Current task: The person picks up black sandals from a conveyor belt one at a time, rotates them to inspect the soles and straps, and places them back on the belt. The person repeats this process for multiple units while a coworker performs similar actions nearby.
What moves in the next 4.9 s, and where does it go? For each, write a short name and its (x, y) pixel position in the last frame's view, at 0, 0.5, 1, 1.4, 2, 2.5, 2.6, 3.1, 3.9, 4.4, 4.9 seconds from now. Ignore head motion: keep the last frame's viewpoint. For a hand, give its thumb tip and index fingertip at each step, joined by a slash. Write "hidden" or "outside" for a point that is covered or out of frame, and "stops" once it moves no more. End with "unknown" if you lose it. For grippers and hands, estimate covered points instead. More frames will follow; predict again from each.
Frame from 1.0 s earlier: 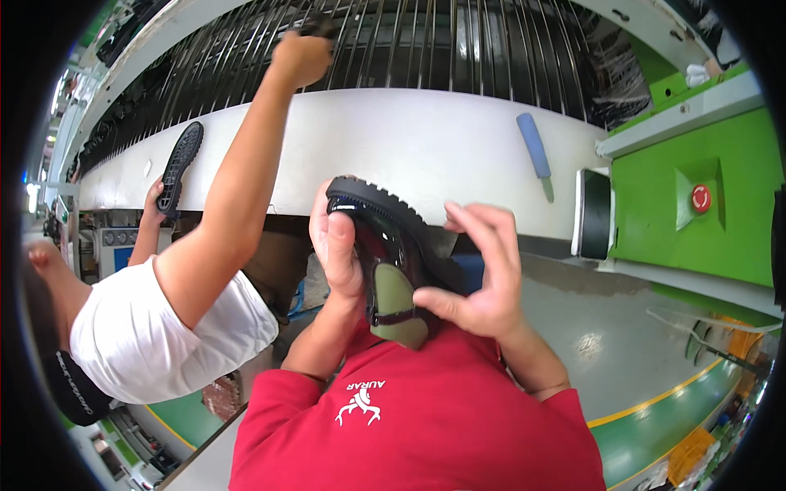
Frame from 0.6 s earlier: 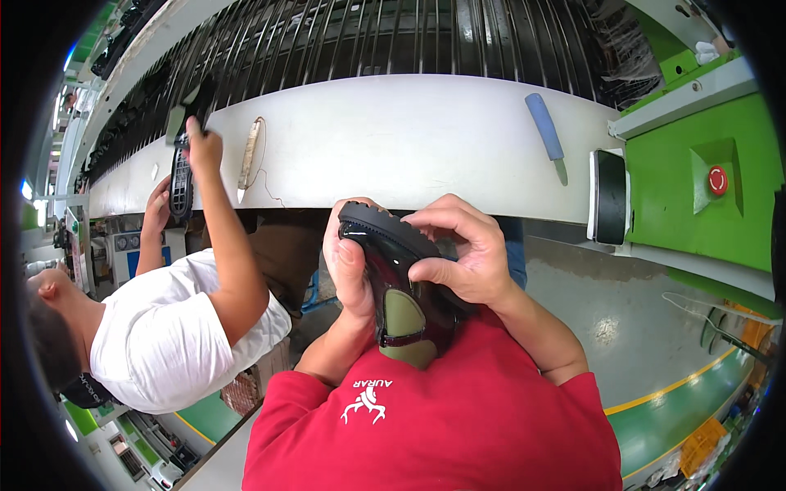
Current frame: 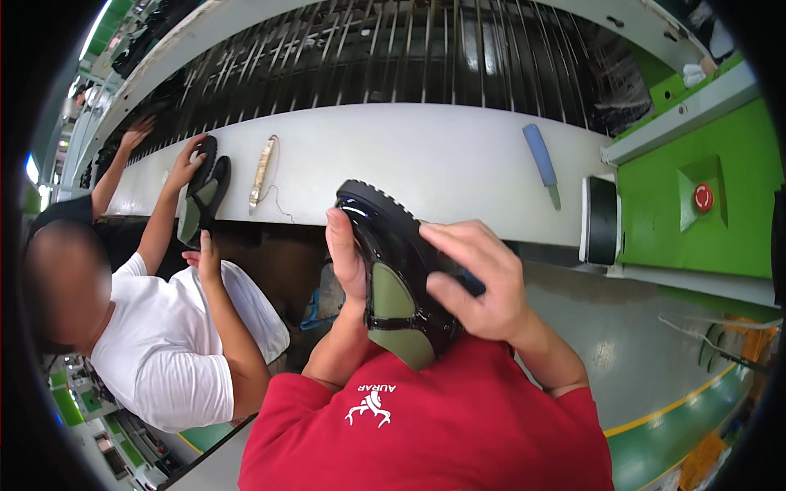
black patent sandal on green last: (395, 273) (407, 237) (466, 207) (471, 161) (442, 158) (438, 158) (441, 158) (459, 167) (460, 258) (439, 224) (440, 230)
left hand: (316, 213)/(372, 201) (397, 202)/(376, 146) (429, 187)/(418, 139) (473, 185)/(450, 107) (438, 173)/(414, 118) (434, 177)/(414, 117) (439, 179)/(420, 116) (455, 197)/(433, 127) (472, 305)/(452, 237) (383, 249)/(412, 219) (435, 271)/(410, 187)
right hand: (424, 278)/(426, 230) (440, 303)/(452, 275) (500, 251)/(523, 193) (539, 123)/(518, 67) (501, 97)/(448, 101) (496, 103)/(450, 103) (498, 103)/(454, 104) (515, 124)/(469, 114) (507, 301)/(476, 229) (473, 238)/(457, 173) (465, 252)/(477, 201)

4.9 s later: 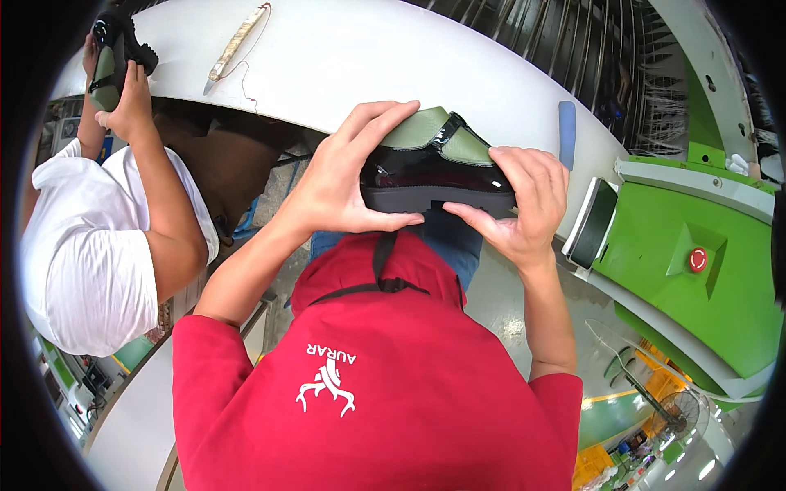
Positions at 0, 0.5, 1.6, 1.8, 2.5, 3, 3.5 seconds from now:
black patent sandal on green last: (436, 169) (459, 167) (480, 95) (481, 107) (486, 117) (487, 127) (350, 181)
left hand: (414, 215)/(421, 106) (428, 181)/(474, 100) (485, 212)/(517, 48) (429, 128)/outside (450, 134)/(453, 70) (444, 141)/(451, 76) (303, 195)/outside
right hand: (453, 203)/(496, 154) (445, 193)/(520, 160) (436, 250)/(561, 116) (487, 181)/(591, 108) (480, 167)/(560, 95) (476, 172)/(540, 131) (482, 287)/(519, 91)

